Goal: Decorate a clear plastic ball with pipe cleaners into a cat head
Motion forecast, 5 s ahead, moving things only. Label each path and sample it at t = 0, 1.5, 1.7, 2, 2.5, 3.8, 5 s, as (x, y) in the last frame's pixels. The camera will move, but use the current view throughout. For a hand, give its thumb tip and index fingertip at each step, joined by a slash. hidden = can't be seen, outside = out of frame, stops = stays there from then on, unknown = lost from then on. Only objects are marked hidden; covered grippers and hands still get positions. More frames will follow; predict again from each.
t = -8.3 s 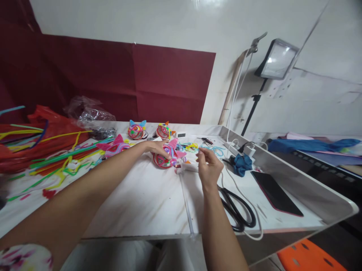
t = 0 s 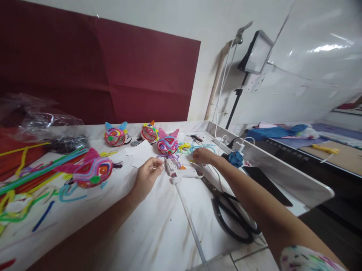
yellow pipe cleaner: (186, 148) (163, 164) (162, 162) (167, 169) (171, 178) (159, 198) (151, 199)
left hand: (164, 166)/(163, 165) (162, 165)/(162, 172) (160, 163)/(161, 170) (164, 167)/(163, 174) (170, 177)/(165, 175) (155, 198)/(152, 202) (149, 189)/(146, 193)
right hand: (197, 159)/(194, 162) (160, 179)/(167, 179) (165, 175)/(167, 175) (174, 183)/(171, 185) (180, 189)/(177, 196) (154, 199)/(158, 205) (149, 187)/(149, 194)

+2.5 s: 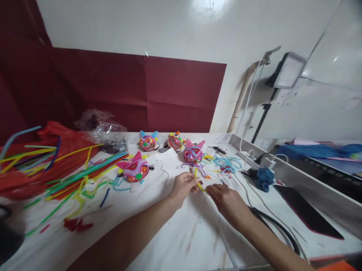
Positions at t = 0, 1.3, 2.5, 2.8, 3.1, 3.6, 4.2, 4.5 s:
yellow pipe cleaner: (199, 183) (190, 198) (185, 197) (184, 198) (182, 200) (184, 197) (180, 197) (178, 200)
left hand: (202, 181)/(195, 179) (191, 195)/(188, 199) (188, 186)/(182, 190) (186, 186)/(182, 189) (184, 189)/(183, 191) (184, 188)/(182, 189) (183, 186)/(181, 188) (182, 189)/(184, 193)
right hand: (209, 193)/(205, 199) (191, 196)/(192, 202) (186, 185)/(186, 191) (185, 185)/(184, 188) (189, 189)/(186, 191) (189, 187)/(186, 193) (183, 186)/(183, 187) (188, 188)/(186, 195)

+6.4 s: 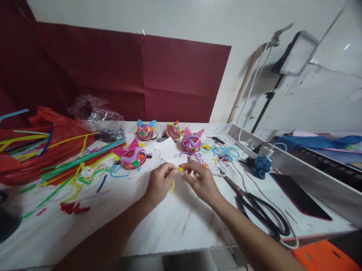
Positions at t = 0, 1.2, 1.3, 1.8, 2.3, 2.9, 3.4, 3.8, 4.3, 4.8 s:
yellow pipe cleaner: (175, 178) (178, 172) (179, 170) (175, 175) (178, 170) (174, 176) (178, 173) (176, 174) (179, 173) (177, 171)

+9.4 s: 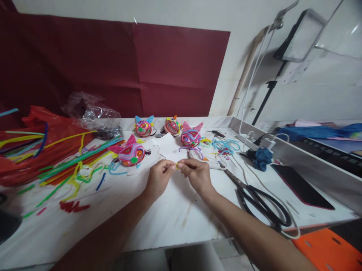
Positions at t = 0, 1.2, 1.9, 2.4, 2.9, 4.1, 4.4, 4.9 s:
left hand: (174, 166)/(176, 167) (173, 166)/(174, 165) (173, 167)/(175, 165) (172, 164)/(167, 158) (174, 164)/(166, 158) (176, 164)/(166, 156) (175, 164)/(166, 156) (176, 165)/(176, 162)

